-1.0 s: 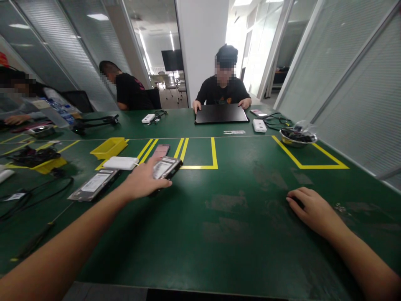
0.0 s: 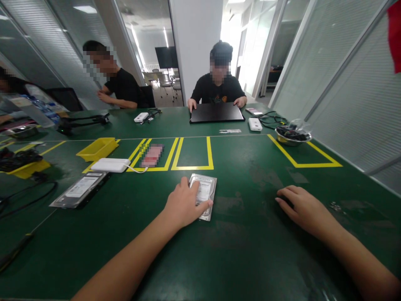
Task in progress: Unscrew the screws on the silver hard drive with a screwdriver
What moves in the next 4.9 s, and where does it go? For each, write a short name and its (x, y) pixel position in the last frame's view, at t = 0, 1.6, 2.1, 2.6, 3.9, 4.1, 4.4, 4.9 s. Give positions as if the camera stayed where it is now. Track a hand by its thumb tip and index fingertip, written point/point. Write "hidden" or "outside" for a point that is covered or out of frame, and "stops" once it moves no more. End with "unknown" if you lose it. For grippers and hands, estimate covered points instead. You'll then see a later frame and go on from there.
silver hard drive: (202, 196) (211, 198) stops
black and yellow screwdriver: (21, 245) (21, 245) (85, 215) (128, 195) (236, 184) (239, 184) (241, 184) (244, 183)
right hand: (277, 199)/(277, 197) (213, 224)/(210, 196) (213, 225)/(210, 196) (212, 225)/(209, 197) (234, 199)/(230, 190) (235, 197)/(233, 190) (239, 195)/(236, 188) (240, 194)/(241, 194)

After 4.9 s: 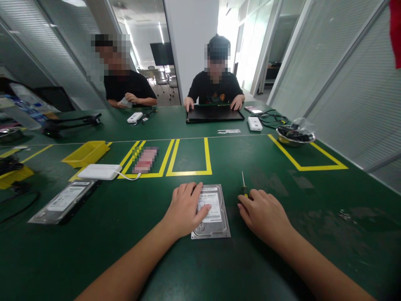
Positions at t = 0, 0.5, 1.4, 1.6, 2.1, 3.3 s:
black and yellow screwdriver: (245, 191) (252, 190) (255, 191) (256, 189) (258, 187) (265, 185)
left hand: (209, 205)/(204, 185) (210, 209)/(206, 186) (211, 224)/(209, 195) (211, 224)/(209, 195) unknown
right hand: (241, 204)/(242, 202) (249, 202)/(251, 203) (252, 202)/(252, 199) (254, 201)/(253, 196) (258, 198)/(258, 193) (262, 190)/(267, 187)

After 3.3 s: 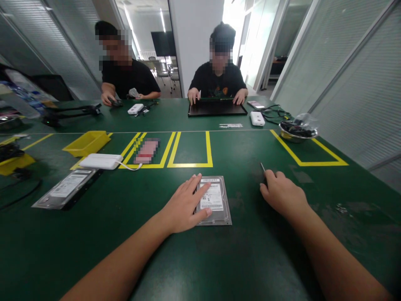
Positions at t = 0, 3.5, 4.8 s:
right hand: (262, 182)/(267, 180) (326, 191)/(336, 200) (212, 198)/(212, 203)

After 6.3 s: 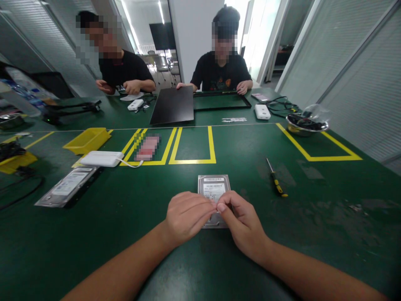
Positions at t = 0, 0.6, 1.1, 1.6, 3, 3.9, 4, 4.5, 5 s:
small metal screw: (216, 208) (215, 206) hidden hidden (202, 186) stops
left hand: (212, 211)/(218, 209) (211, 210)/(216, 208) (200, 194)/(202, 193) (197, 189)/(197, 189) (202, 185)/(202, 184) stops
right hand: (220, 204)/(220, 213) (219, 203)/(217, 214) (211, 220)/(206, 195) (208, 234)/(204, 197) (206, 244)/(206, 198) (203, 249)/(204, 206) stops

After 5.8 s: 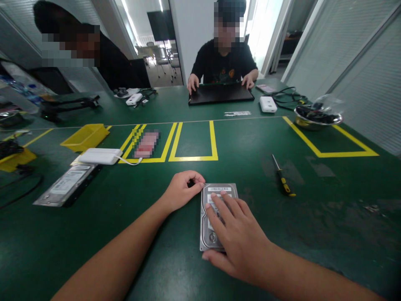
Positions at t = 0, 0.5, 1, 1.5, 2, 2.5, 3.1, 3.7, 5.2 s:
black and yellow screwdriver: (283, 178) (283, 178) (283, 178) (283, 178) (283, 178) (280, 174) (278, 162) (250, 135) (203, 159)
right hand: (204, 256)/(205, 209) (204, 257)/(205, 208) (205, 260)/(205, 208) (205, 260)/(205, 206) (236, 201)/(236, 206) (283, 179)/(287, 179) (281, 165)/(283, 164) (267, 104)/(257, 97) (206, 149)/(202, 143)

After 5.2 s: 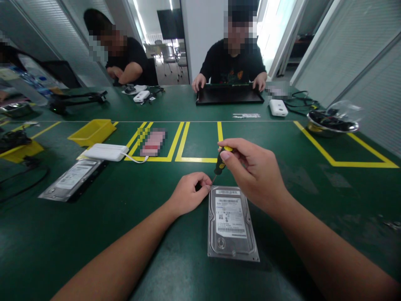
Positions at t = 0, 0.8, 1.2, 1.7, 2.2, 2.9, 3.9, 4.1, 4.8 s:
black and yellow screwdriver: (221, 163) (220, 163) (217, 163) (213, 164) (212, 166) stops
right hand: (223, 153)/(218, 146) (224, 152)/(220, 145) (222, 157)/(212, 149) (211, 160)/(205, 148) (213, 158)/(202, 151) (212, 157)/(204, 155) (218, 162)/(208, 162) (221, 162)/(206, 157) (223, 161)/(201, 155)

